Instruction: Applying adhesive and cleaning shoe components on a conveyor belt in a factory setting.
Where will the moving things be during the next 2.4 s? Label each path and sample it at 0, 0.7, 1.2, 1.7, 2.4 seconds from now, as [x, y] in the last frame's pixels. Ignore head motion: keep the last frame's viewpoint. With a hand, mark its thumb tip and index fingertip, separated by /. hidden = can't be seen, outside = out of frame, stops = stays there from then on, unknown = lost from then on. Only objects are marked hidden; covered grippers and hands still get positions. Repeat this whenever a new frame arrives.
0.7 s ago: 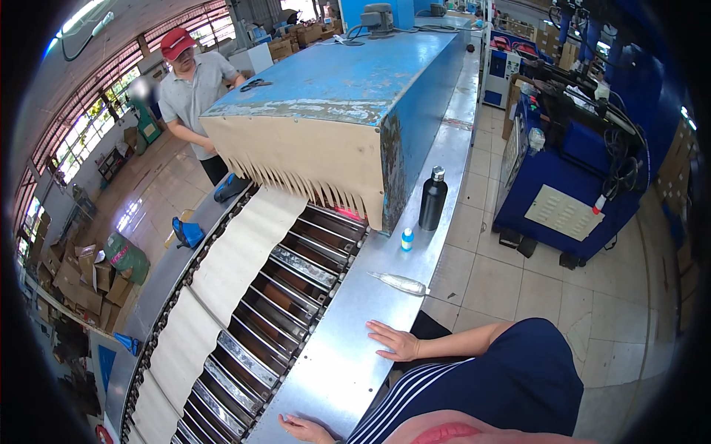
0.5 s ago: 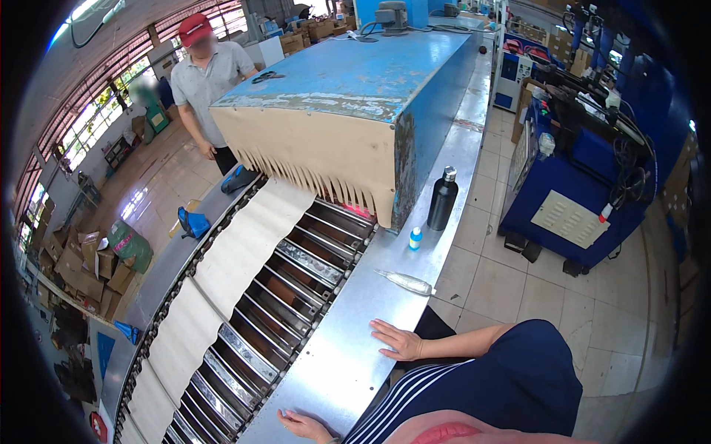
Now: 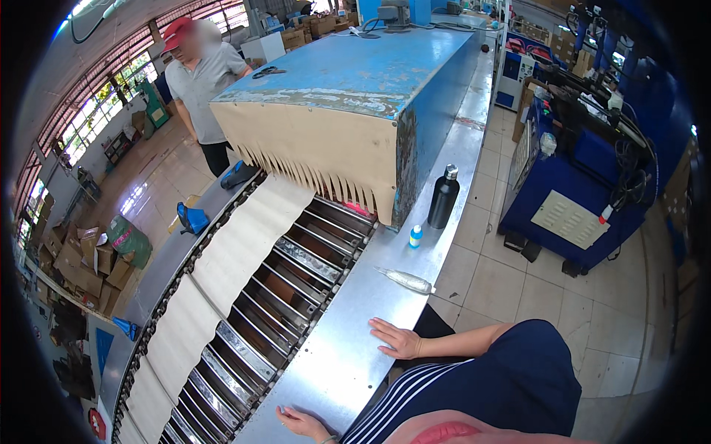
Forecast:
left hand: [287, 408]/[283, 409] [332, 428]/[328, 432] [350, 432]/[347, 436] [354, 432]/[353, 439] [369, 436]/outside
right hand: [381, 347]/[372, 330] [382, 345]/[373, 329] [383, 343]/[374, 327] [387, 336]/[379, 320] [442, 195]/[452, 187]

